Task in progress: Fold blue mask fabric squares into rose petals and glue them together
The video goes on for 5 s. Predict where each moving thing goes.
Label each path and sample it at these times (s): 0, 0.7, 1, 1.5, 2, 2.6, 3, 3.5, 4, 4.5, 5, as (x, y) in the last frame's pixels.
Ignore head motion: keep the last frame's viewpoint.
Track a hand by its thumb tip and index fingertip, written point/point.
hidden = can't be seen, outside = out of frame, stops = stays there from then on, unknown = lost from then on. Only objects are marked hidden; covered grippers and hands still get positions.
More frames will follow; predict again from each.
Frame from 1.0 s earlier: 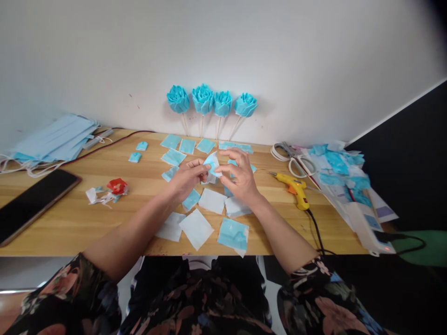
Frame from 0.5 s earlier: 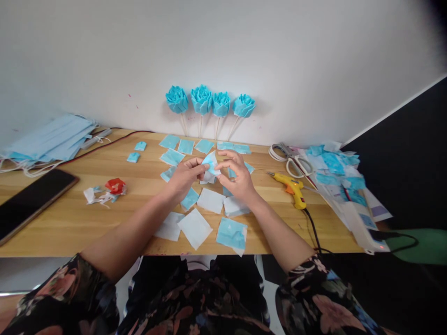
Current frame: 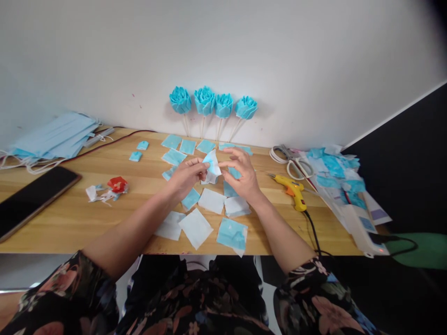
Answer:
left hand: (211, 164)/(204, 171) (213, 166)/(207, 170) (214, 166)/(207, 170) (215, 168)/(208, 172) (217, 169)/(209, 173) (223, 173)/(213, 171) (217, 168)/(209, 173) stops
right hand: (224, 169)/(217, 167) (222, 170)/(219, 169) (221, 169)/(221, 170) (220, 168)/(223, 171) (220, 167)/(224, 162) (222, 167)/(222, 156) (220, 168)/(220, 156) (222, 167)/(219, 151) stops

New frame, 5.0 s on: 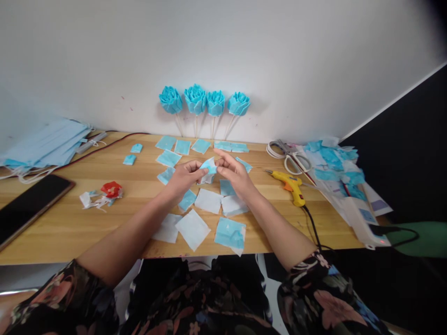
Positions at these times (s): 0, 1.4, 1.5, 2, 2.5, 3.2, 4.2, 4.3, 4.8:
folded blue mask fabric petal: (209, 167) (209, 169) (210, 171) (214, 176) (212, 175) (213, 175) (213, 175) stops

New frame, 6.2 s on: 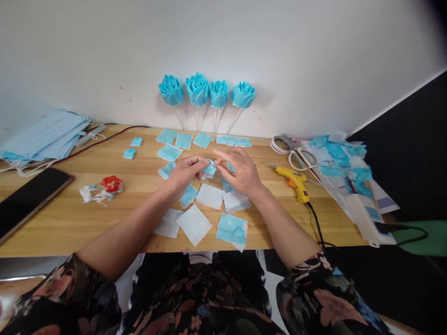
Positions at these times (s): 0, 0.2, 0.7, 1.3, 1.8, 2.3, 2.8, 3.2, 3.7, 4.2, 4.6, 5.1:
left hand: (211, 161)/(205, 171) (210, 162)/(206, 170) (208, 160)/(204, 170) (210, 162)/(205, 168) (207, 158)/(204, 166) (211, 161)/(208, 168) (217, 167)/(213, 163) (213, 164)/(206, 171) (212, 163)/(205, 170) stops
right hand: (221, 164)/(210, 151) (221, 164)/(210, 150) (221, 164)/(209, 150) (218, 165)/(204, 156) (222, 157)/(218, 141) (216, 165)/(211, 151) (220, 161)/(215, 147) (218, 163)/(212, 148) (218, 164)/(212, 147) (218, 165)/(214, 146) (217, 167)/(213, 146) (215, 170)/(210, 147)

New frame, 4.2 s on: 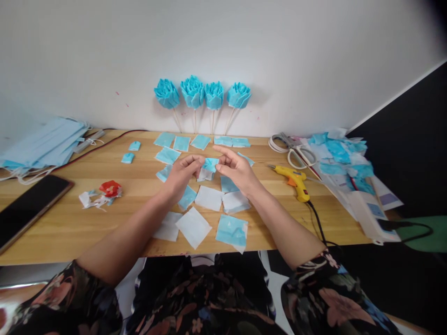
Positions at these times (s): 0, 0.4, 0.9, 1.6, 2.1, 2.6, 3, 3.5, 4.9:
folded blue mask fabric petal: (210, 165) (208, 167) (207, 168) (211, 162) (208, 163) (214, 173) (210, 160) (212, 167) (214, 163)
left hand: (205, 159)/(204, 166) (211, 165)/(206, 167) (208, 165)/(204, 169) (208, 162)/(205, 165) (206, 163)/(199, 170) (214, 174)/(208, 179) (213, 168)/(208, 161) (211, 171)/(209, 171) (214, 167)/(208, 174)
right hand: (216, 166)/(211, 148) (214, 168)/(210, 148) (213, 172)/(207, 149) (217, 163)/(215, 142) (215, 167)/(211, 148) (217, 168)/(210, 153) (218, 165)/(212, 148) (218, 165)/(211, 149) (220, 156)/(215, 144)

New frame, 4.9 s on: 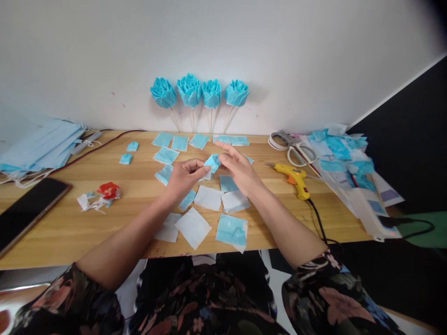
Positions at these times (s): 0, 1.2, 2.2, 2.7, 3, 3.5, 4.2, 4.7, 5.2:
left hand: (212, 167)/(207, 174) (210, 167)/(206, 173) (215, 169)/(210, 173) (212, 168)/(204, 174) (211, 169)/(203, 175) (213, 168)/(205, 173) (203, 157)/(206, 160) (198, 158)/(203, 159) (199, 154)/(207, 163)
right hand: (219, 155)/(214, 144) (221, 154)/(215, 142) (215, 162)/(212, 144) (221, 154)/(215, 143) (214, 162)/(211, 143) (222, 153)/(218, 139) (224, 153)/(222, 140) (232, 165)/(221, 170) (220, 158)/(220, 149)

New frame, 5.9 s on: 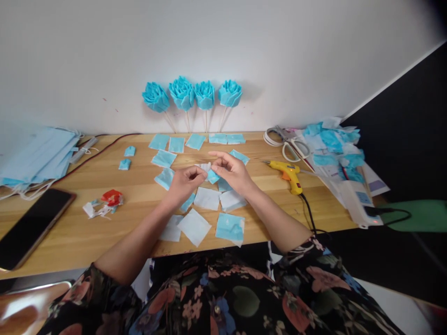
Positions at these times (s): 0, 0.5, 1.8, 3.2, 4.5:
folded blue mask fabric petal: (213, 176) (213, 174) (208, 163) (213, 160) (109, 149)
left hand: (209, 175)/(204, 181) (212, 177)/(207, 181) (206, 171)/(204, 173) (200, 163)/(200, 160) (109, 144)/(105, 148)
right hand: (211, 167)/(207, 154) (214, 164)/(210, 149) (219, 157)/(214, 144) (221, 156)/(220, 158) (217, 157)/(213, 158)

